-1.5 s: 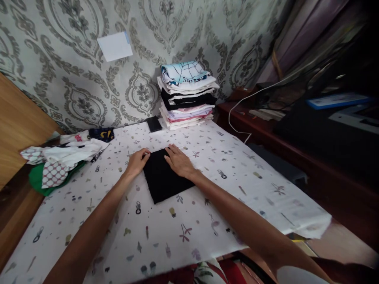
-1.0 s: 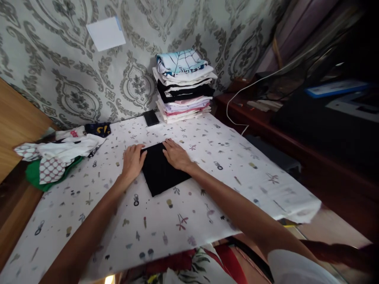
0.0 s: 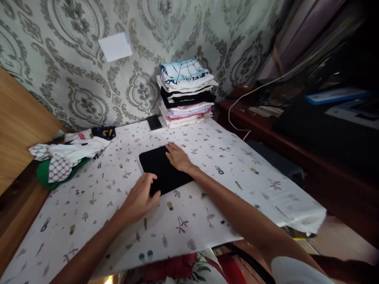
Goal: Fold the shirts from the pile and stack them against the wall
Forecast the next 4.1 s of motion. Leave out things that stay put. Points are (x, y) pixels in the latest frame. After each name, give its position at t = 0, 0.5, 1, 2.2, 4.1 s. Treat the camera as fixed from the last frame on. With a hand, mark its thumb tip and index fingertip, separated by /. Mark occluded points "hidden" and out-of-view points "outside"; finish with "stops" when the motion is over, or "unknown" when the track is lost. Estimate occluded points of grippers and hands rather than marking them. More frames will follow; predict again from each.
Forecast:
black shirt: (165, 169) (168, 170) (157, 167) (182, 63) (174, 65)
left hand: (154, 190)/(157, 180) (155, 166)/(154, 166) (148, 160)/(154, 145) (164, 107)/(160, 106) unknown
right hand: (166, 152)/(165, 145) (169, 150)/(173, 148) (167, 157)/(160, 148) (196, 60)/(196, 60) (180, 154)/(175, 153)

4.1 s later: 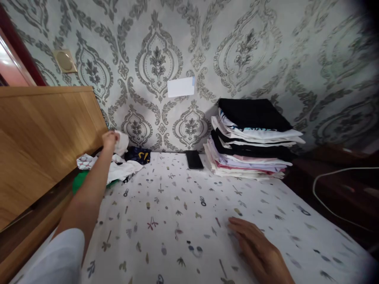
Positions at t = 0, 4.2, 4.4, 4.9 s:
white shirt with colorful doodles: hidden (186, 245) (184, 248) (183, 277)
right hand: (238, 236)/(228, 227) outside outside unknown

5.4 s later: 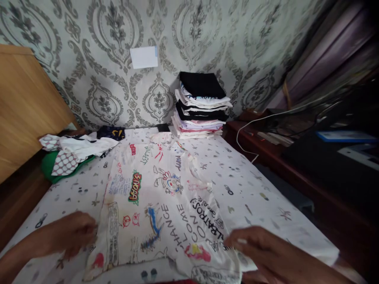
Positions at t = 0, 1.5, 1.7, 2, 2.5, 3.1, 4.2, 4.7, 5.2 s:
white shirt with colorful doodles: (161, 201) (161, 192) (163, 191) (162, 190) (162, 192) (162, 191) (160, 197) stops
left hand: (98, 234)/(85, 240) (130, 148)/(130, 143) (140, 152)/(143, 147) (153, 159)/(156, 152) (145, 155)/(146, 148) (125, 147)/(126, 144) (131, 167)/(125, 157) (125, 188)/(120, 174) (147, 238)/(155, 212)

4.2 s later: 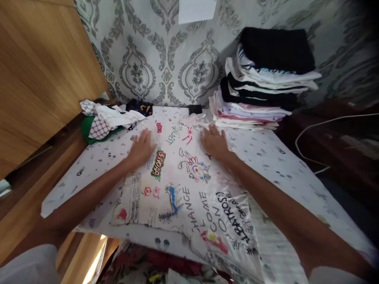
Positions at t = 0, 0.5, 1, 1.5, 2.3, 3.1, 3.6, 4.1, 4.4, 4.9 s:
white shirt with colorful doodles: (181, 180) (179, 178) (182, 182) (184, 181) (183, 177) (182, 189) (184, 189) (181, 188) (181, 189) (186, 192)
left hand: (157, 144)/(152, 132) (149, 163)/(145, 149) (164, 213)/(175, 193) (168, 173)/(175, 162) (198, 112)/(195, 114) (155, 135)/(165, 135) (130, 160)/(131, 161) (141, 137)/(140, 141) (143, 137)/(144, 136) (211, 181)/(212, 174)
right hand: (200, 137)/(202, 130) (216, 164)/(218, 152) (217, 216)/(215, 191) (217, 176)/(211, 169) (228, 135)/(215, 134) (214, 140)/(211, 137) (216, 141)/(212, 138) (218, 139)/(221, 136) (219, 143)/(221, 136) (233, 137)/(234, 131)

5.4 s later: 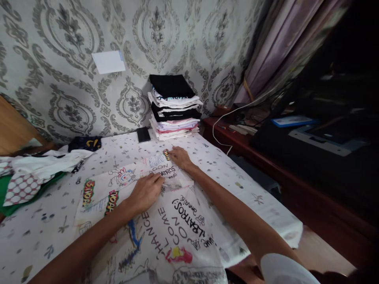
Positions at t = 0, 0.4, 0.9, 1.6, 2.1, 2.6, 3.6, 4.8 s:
white shirt with colorful doodles: (148, 217) (149, 218) (144, 222) (143, 222) (140, 222) (143, 219) (141, 221) (146, 222)
left hand: (159, 185)/(162, 185) (163, 192)/(164, 196) (131, 199)/(133, 201) (87, 203)/(87, 205) (81, 206)/(85, 205) (99, 190)/(105, 185) (79, 206)/(89, 200) (102, 187)/(95, 177)
right hand: (170, 155)/(166, 154) (171, 155)/(167, 153) (151, 172)/(148, 169) (121, 189)/(117, 192) (109, 203)/(108, 200) (135, 169)/(131, 167) (136, 185)/(131, 187) (156, 161)/(163, 153)

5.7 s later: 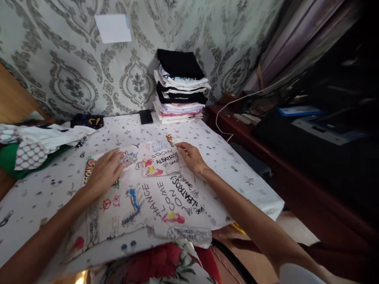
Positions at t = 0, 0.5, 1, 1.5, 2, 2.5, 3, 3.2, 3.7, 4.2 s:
left hand: (125, 163)/(125, 155) (167, 161)/(167, 165) (169, 160)/(166, 165) (169, 161)/(167, 165) (173, 171)/(172, 169) (166, 168)/(169, 170) (167, 166)/(167, 173) (166, 167)/(166, 174) (166, 166)/(167, 173) (160, 150)/(162, 155)
right hand: (178, 149)/(172, 147) (171, 172)/(171, 157) (176, 166)/(169, 168) (184, 166)/(179, 169) (179, 162)/(180, 162) (178, 169)/(176, 158) (176, 168)/(174, 155) (176, 166)/(174, 156) (179, 169)/(174, 156) (184, 169)/(179, 165)

